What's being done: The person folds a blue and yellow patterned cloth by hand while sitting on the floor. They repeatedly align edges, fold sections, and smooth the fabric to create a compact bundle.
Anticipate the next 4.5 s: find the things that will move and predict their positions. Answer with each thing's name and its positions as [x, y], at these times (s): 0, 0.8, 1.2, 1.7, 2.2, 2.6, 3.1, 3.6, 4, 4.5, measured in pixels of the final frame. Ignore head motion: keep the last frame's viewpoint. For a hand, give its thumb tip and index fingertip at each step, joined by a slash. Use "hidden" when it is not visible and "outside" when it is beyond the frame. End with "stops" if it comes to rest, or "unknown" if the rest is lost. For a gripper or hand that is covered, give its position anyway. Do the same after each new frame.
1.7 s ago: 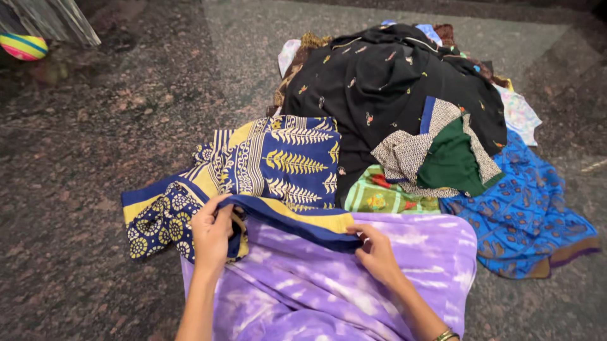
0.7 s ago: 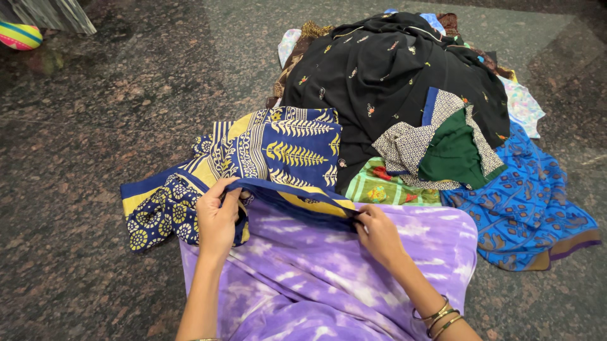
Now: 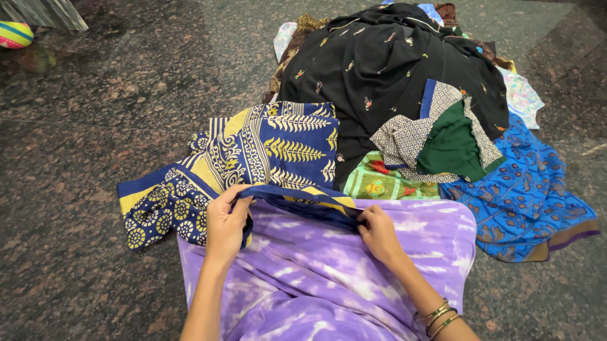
right hand: [360, 227]/[360, 221] [367, 224]/[365, 211] [375, 214]/[376, 209] [371, 221]/[372, 214] [364, 221]/[366, 212] [368, 215]/[369, 210] [370, 217]/[369, 219] [369, 215]/[367, 218] [365, 214]/[369, 214] [376, 216]/[374, 211]

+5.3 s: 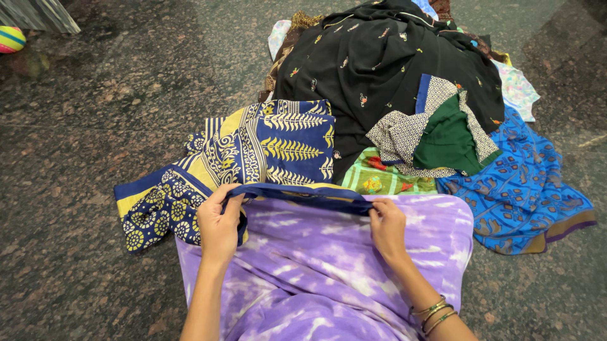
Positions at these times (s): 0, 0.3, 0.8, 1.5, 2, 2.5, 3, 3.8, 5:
blue and yellow patterned cloth: [243, 173] [244, 174] [246, 175] [250, 171] [271, 122] outside outside outside [317, 76]
left hand: [243, 191]/[249, 193] [243, 191]/[249, 192] [250, 198]/[252, 189] [222, 183]/[222, 178] outside unknown
right hand: [371, 208]/[372, 202] [384, 203]/[386, 198] [396, 203]/[401, 201] [395, 206]/[388, 198] [430, 57]/[429, 54] unknown

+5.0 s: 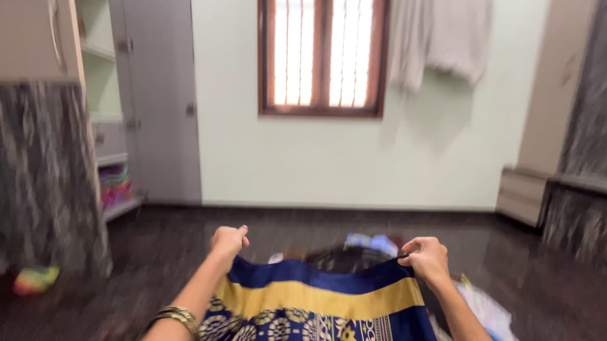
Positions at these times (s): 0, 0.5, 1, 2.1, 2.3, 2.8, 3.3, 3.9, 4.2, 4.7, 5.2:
blue and yellow patterned cloth: [318, 313] outside outside outside outside outside outside outside outside outside outside
left hand: [249, 229]/[249, 245] outside outside outside outside outside outside outside outside outside outside
right hand: [404, 256]/[404, 246] outside outside outside outside outside outside outside outside outside outside

